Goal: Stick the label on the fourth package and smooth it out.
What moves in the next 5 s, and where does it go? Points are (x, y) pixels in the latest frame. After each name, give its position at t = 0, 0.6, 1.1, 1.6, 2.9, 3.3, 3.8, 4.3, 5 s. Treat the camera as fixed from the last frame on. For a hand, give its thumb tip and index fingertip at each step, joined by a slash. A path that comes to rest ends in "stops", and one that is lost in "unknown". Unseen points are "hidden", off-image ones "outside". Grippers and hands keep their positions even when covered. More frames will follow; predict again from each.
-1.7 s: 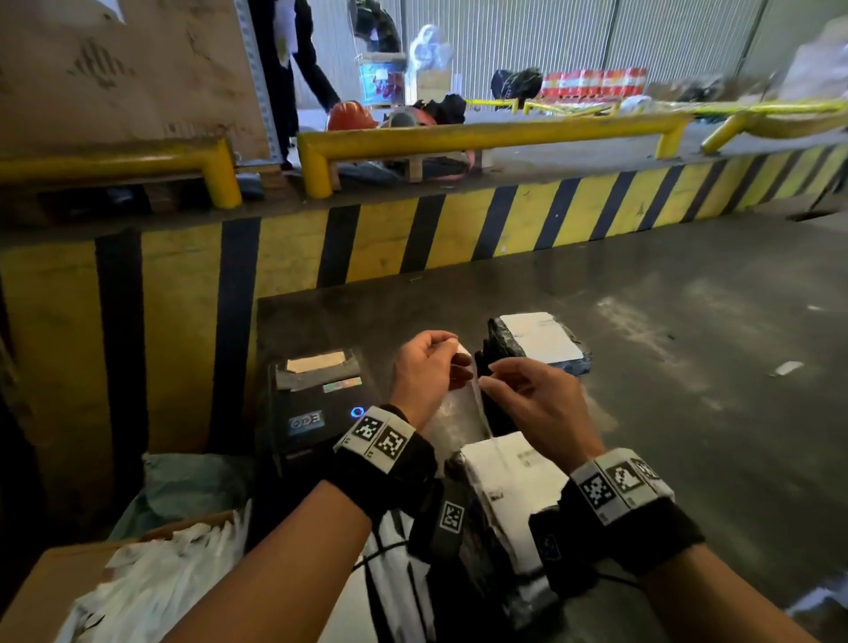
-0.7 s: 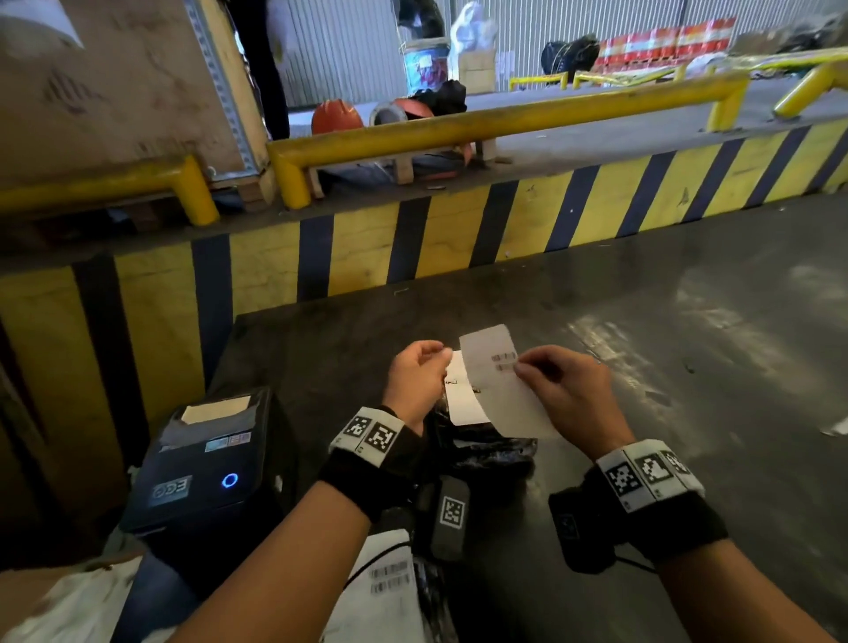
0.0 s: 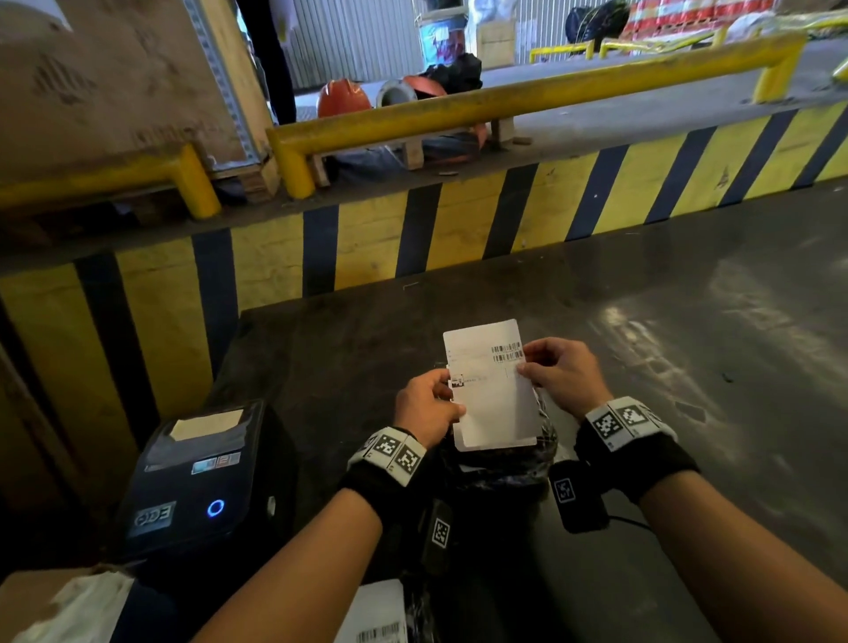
white barcode shipping label: (492, 383) (491, 396) (489, 403) stops
left hand: (463, 410)/(463, 376) (461, 414)/(459, 383) (467, 427)/(467, 387) (469, 447)/(470, 404) (471, 452)/(472, 407) (472, 456)/(472, 409) (471, 458)/(472, 410) (468, 464)/(470, 409) (457, 467)/(461, 410)
right hand: (517, 367)/(517, 355) (515, 382)/(518, 369) (512, 384)/(526, 360) (498, 376)/(504, 365) (457, 393)/(456, 375) (487, 394)/(488, 380) (495, 399)/(496, 384) (502, 403)/(509, 388) (472, 444)/(474, 413)

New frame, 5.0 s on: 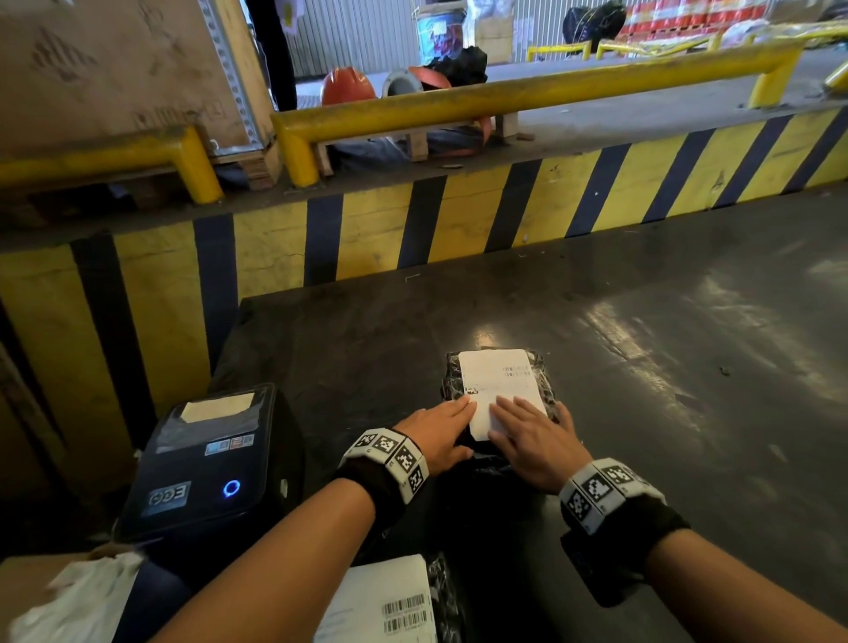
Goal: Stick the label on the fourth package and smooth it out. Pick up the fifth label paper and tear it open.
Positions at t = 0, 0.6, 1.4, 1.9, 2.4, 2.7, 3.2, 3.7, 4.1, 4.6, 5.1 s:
white barcode shipping label: (502, 392) (502, 392) (502, 392) (500, 389) (509, 432) (582, 595) (561, 632) outside stops
black plastic-wrapped package: (502, 400) (502, 400) (502, 400) (501, 397) (511, 443) (584, 608) outside outside stops
left hand: (472, 450)/(474, 396) (463, 450)/(473, 399) (466, 448)/(471, 403) (450, 571)/(422, 487) outside/(412, 585) outside/(417, 634) outside outside outside/(154, 626) outside outside
right hand: (488, 428)/(487, 399) (496, 476)/(493, 447) (539, 432)/(549, 394) (518, 400)/(553, 396) (543, 431)/(561, 407) (633, 608)/(645, 554) (603, 637)/(601, 582) (601, 633)/(605, 571) (303, 577)/(329, 468) outside outside

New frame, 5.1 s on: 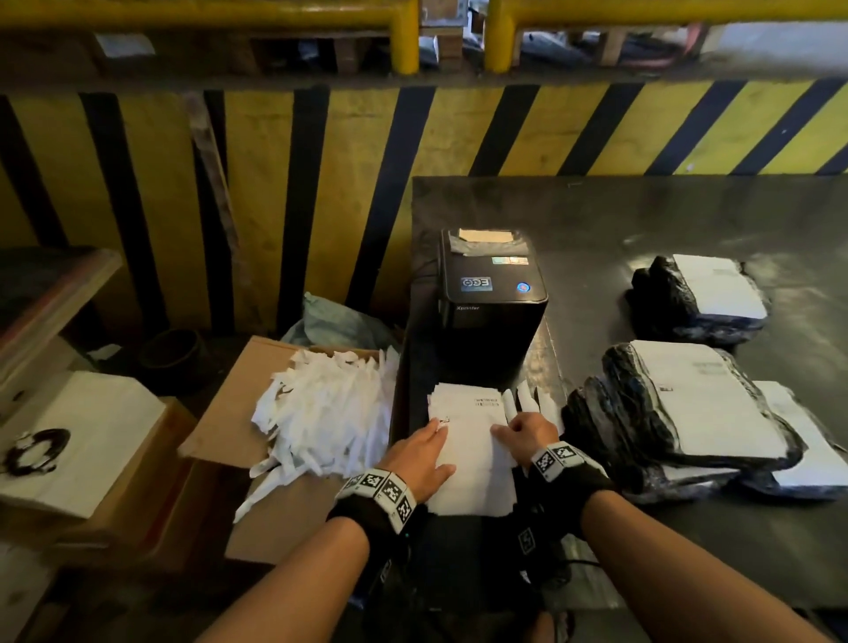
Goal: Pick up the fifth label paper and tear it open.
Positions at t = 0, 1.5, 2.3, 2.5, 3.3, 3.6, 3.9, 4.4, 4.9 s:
white barcode shipping label: (470, 449) (504, 356) (543, 333) (542, 345) (562, 394) (566, 399) (577, 405) (561, 378) (573, 335)
curled white label sheet: hidden hidden (554, 402) (552, 407) (545, 426) stops
left hand: (453, 461)/(443, 420) (486, 315)/(497, 304) (514, 301)/(513, 270) (547, 303)/(550, 305) (543, 325)/(549, 332) (544, 331)/(551, 339) (550, 335)/(555, 343) (539, 317)/(547, 314) (476, 292)/(481, 284)
right hand: (494, 429)/(506, 444) (558, 331)/(553, 339) (577, 316)/(567, 323) (560, 313)/(554, 316) (549, 335)/(536, 342) (547, 341)/(538, 348) (550, 346)/(545, 353) (549, 331)/(551, 327) (591, 314)/(596, 310)

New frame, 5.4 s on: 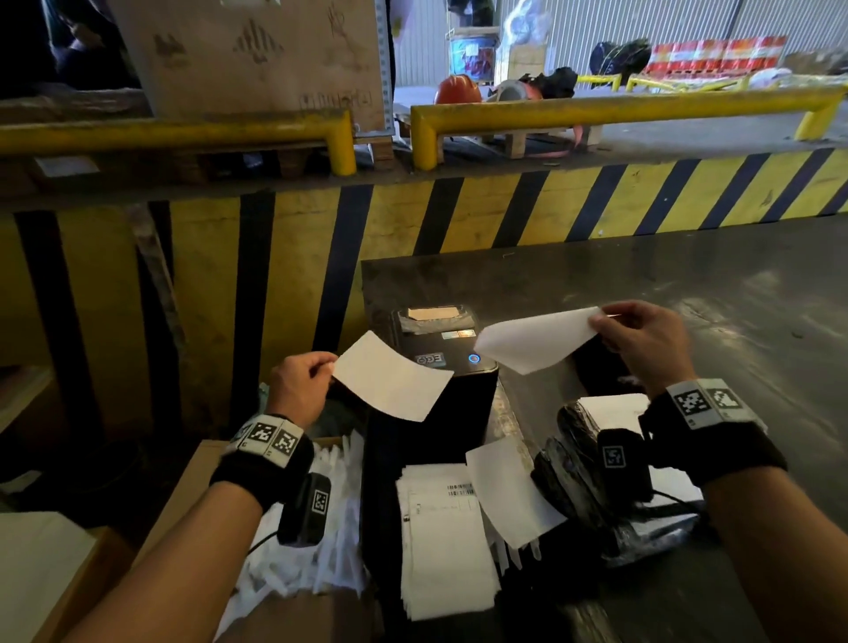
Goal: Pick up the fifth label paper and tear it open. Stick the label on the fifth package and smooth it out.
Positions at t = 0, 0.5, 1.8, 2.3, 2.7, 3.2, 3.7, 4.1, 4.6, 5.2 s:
white barcode shipping label: (539, 339) (512, 377) (592, 372) (701, 295) (682, 308) (650, 322) stops
blank label backing sheet: (391, 377) (389, 411) hidden hidden hidden hidden hidden hidden hidden hidden
left hand: (326, 364)/(332, 356) (365, 368)/(373, 361) (571, 304)/(576, 302) (657, 301)/(655, 292) (649, 312)/(642, 300) (620, 326)/(616, 317) (617, 335)/(611, 325) (618, 333)/(607, 320) (639, 358)/(629, 335) (638, 368)/(628, 339)
right hand: (590, 316)/(594, 310) (506, 351)/(506, 347) (594, 341)/(591, 344) (726, 291)/(719, 280) (696, 298)/(690, 291) (662, 309)/(655, 306) (658, 319)/(653, 315) (653, 323)/(651, 316) (625, 314)/(615, 303) (616, 311)/(605, 301)

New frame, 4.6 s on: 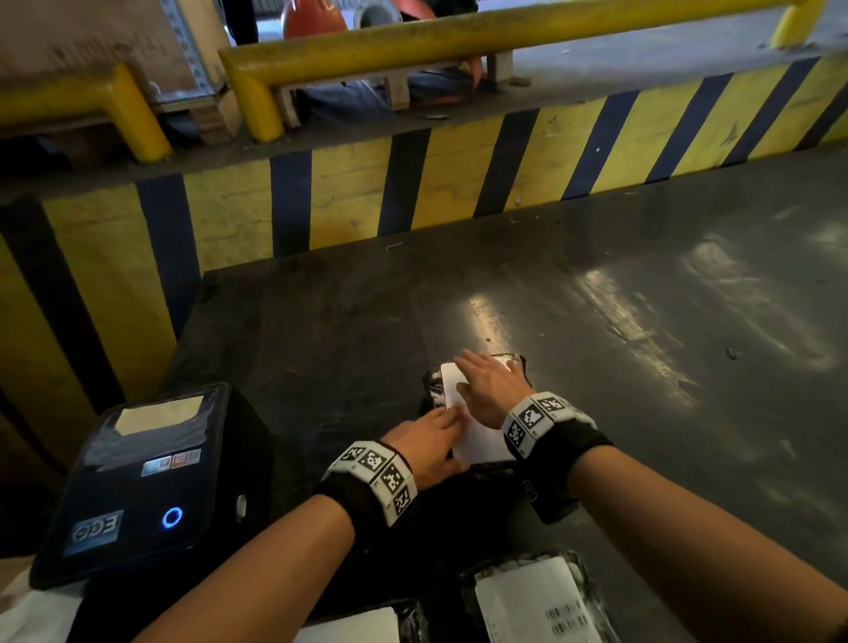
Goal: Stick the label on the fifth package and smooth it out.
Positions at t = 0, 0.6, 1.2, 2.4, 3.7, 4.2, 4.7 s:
left hand: (466, 462)/(468, 412) (465, 476)/(467, 415) (468, 484)/(468, 414) (469, 487)/(467, 414) (453, 490)/(459, 421) stops
right hand: (458, 382)/(455, 357) (453, 373)/(448, 349) (475, 373)/(475, 359) (488, 390)/(485, 379) (477, 400)/(479, 383) (493, 415)/(495, 395) (481, 436)/(485, 407)

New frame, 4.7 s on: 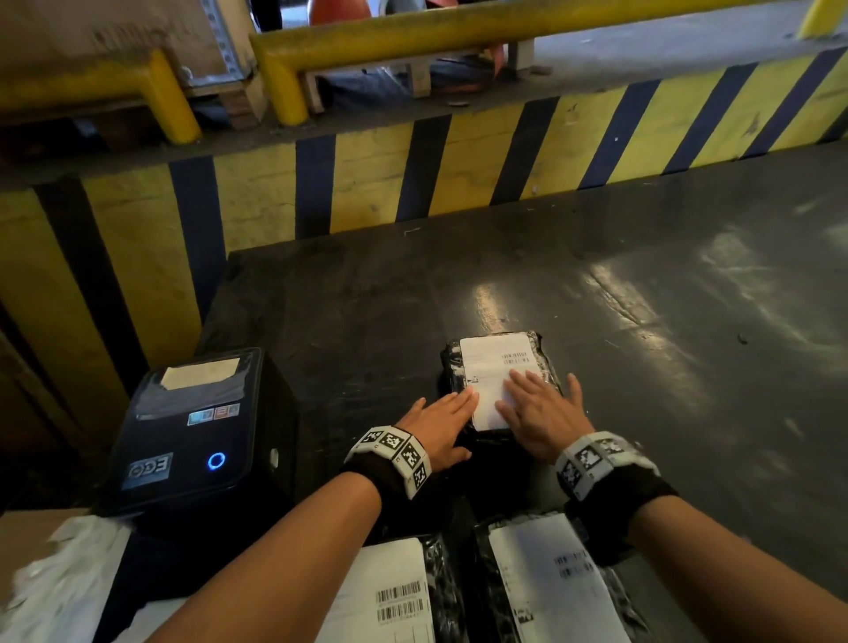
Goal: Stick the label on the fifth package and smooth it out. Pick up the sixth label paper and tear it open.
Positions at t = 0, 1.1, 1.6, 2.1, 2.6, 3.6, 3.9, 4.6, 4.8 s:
white barcode shipping label: (505, 381) (505, 381) (505, 381) (505, 381) (503, 382) (615, 600) outside outside outside
black plastic-wrapped package: (502, 386) (502, 386) (502, 386) (502, 386) (503, 387) (616, 608) outside outside outside
left hand: (469, 452)/(478, 391) (452, 440)/(475, 390) (449, 439)/(477, 392) (456, 441)/(480, 390) (467, 428)/(471, 387) outside/(419, 586) outside/(412, 632) outside outside
right hand: (498, 401)/(501, 377) (492, 491)/(489, 457) (538, 471)/(525, 418) (543, 453)/(547, 402) (501, 389)/(543, 367) (640, 598)/(672, 534) (604, 639)/(630, 570) (592, 626)/(616, 555) (427, 633)/(454, 537)

